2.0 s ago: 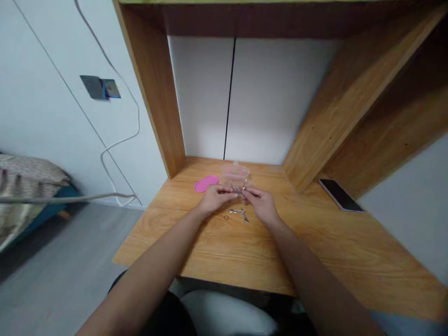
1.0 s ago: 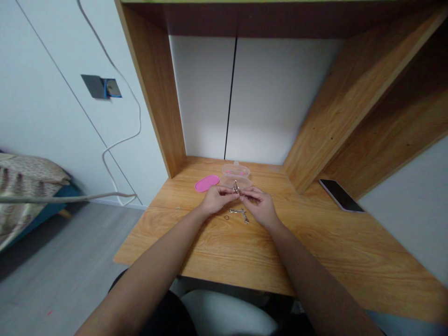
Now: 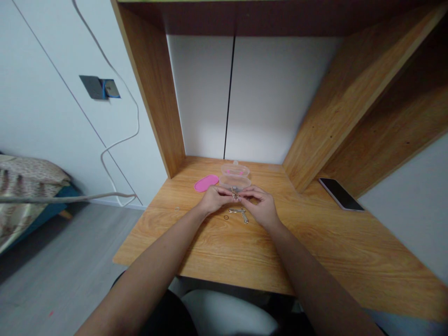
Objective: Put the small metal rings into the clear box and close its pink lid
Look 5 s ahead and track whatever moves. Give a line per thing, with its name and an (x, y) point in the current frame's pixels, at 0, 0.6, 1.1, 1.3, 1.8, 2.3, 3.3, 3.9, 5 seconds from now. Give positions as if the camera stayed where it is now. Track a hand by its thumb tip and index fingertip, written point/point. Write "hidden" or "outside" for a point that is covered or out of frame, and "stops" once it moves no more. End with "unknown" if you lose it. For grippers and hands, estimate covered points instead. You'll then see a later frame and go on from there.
small metal trinket: (235, 193) (235, 190) (235, 189) (235, 189) (235, 190) (245, 180) (235, 190) stops
left hand: (240, 201)/(238, 197) (240, 199)/(239, 195) (239, 197)/(238, 200) (239, 195)/(238, 197) (239, 197)/(239, 195) (227, 184)/(230, 196) (217, 178)/(223, 189) (213, 196)/(213, 194) (216, 209)/(217, 209)
right hand: (239, 197)/(237, 196) (237, 197)/(238, 194) (239, 195)/(241, 193) (238, 197)/(239, 193) (238, 197)/(240, 194) (247, 187)/(249, 185) (250, 185)/(246, 183) (248, 191)/(243, 189) (241, 201)/(237, 201)

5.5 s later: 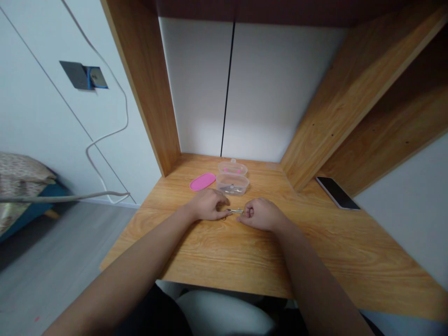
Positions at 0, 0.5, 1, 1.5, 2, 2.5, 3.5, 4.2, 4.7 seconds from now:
gold metal hair clip: (233, 211) (231, 191) (228, 192) (227, 191) (232, 191) stops
gold metal hair clip: (244, 214) (242, 193) (248, 190) (245, 189) (243, 188) (240, 190) stops
left hand: (230, 213)/(229, 209) (231, 195)/(229, 189) (229, 189)/(230, 180) (232, 192)/(233, 182) (233, 193)/(235, 195) (235, 198)/(237, 194) (235, 197)/(234, 197) (231, 194)/(228, 192) (230, 193)/(230, 189)
right hand: (240, 219)/(249, 221) (243, 196)/(243, 196) (244, 192)/(242, 190) (246, 189)/(240, 182) (242, 192)/(240, 192) (238, 196)/(237, 195) (238, 195)/(236, 193) (239, 195)/(241, 196) (239, 197)/(240, 193)

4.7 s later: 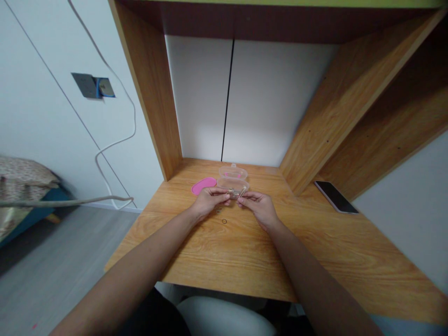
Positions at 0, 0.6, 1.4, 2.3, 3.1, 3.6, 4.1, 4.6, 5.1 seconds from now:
gold metal hair clip: (232, 194) (233, 191) (232, 192) (232, 192) (233, 193) (233, 193) (233, 192) (229, 185) (232, 188)
left hand: (230, 196)/(230, 193) (235, 200)/(232, 200) (235, 203)/(232, 201) (236, 204)/(232, 201) (236, 204)/(233, 202) (236, 204)/(233, 202) (237, 204)/(234, 201) (232, 194)/(231, 193) (234, 198)/(231, 197)

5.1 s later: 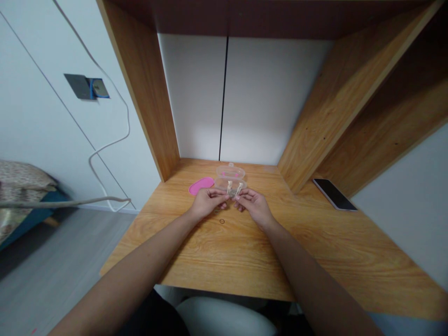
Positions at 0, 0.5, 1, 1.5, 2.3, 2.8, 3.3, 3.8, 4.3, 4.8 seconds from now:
small dark ring: (222, 221) (222, 221) (222, 221) (222, 221) (222, 221) (222, 221) (222, 221) (222, 221) (227, 214) (227, 215)
left hand: (231, 198)/(229, 196) (235, 204)/(231, 203) (231, 198)/(231, 200) (222, 188)/(222, 191) (219, 186)/(219, 188) (217, 192)/(219, 182) (207, 186)/(210, 183) (211, 198)/(210, 199) (217, 198)/(213, 203) (216, 199)/(216, 201)
right hand: (235, 198)/(237, 197) (233, 201)/(233, 199) (237, 194)/(238, 194) (245, 186)/(243, 183) (244, 185)/(241, 181) (243, 191)/(238, 186) (246, 193)/(240, 190) (223, 225)/(222, 218) (228, 213)/(228, 212) (233, 212)/(226, 206)

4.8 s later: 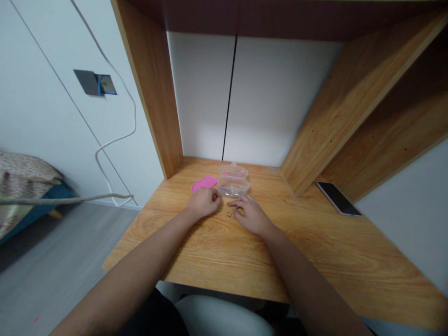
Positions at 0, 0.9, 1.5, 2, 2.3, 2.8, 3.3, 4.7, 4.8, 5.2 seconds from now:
pink oval lid: (204, 183) (204, 183) (204, 183) (204, 183) (204, 183) (204, 183) (204, 183) (224, 178) (229, 181) (233, 181)
left hand: (219, 198)/(218, 201) (217, 201)/(219, 200) (221, 207)/(223, 208) (223, 205)/(222, 207) (226, 199)/(225, 202) (228, 203)/(229, 204) (224, 201)/(226, 204) (220, 188)/(221, 172) (224, 192)/(227, 176) (224, 191)/(222, 173)
right hand: (235, 212)/(228, 206) (238, 210)/(230, 206) (239, 211)/(231, 204) (238, 210)/(233, 207) (235, 210)/(232, 207) (235, 209)/(233, 209) (236, 209)/(232, 210) (242, 196)/(240, 182) (243, 195)/(241, 182) (247, 191)/(244, 185)

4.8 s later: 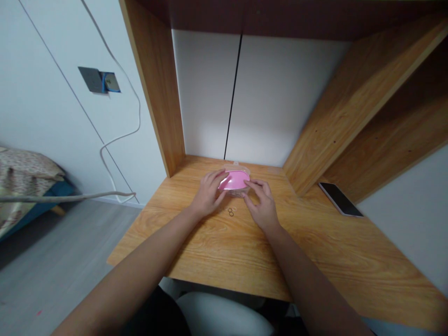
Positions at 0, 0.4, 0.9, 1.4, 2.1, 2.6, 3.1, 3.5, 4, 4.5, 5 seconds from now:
left hand: (227, 191)/(230, 175) (227, 190)/(225, 171) (225, 192)/(226, 175) (226, 196)/(227, 177) (224, 197)/(228, 179) (218, 194)/(227, 177) (221, 196)/(228, 179) (221, 197)/(227, 178) (220, 194)/(225, 175) (219, 192)/(223, 177) (219, 189)/(221, 178)

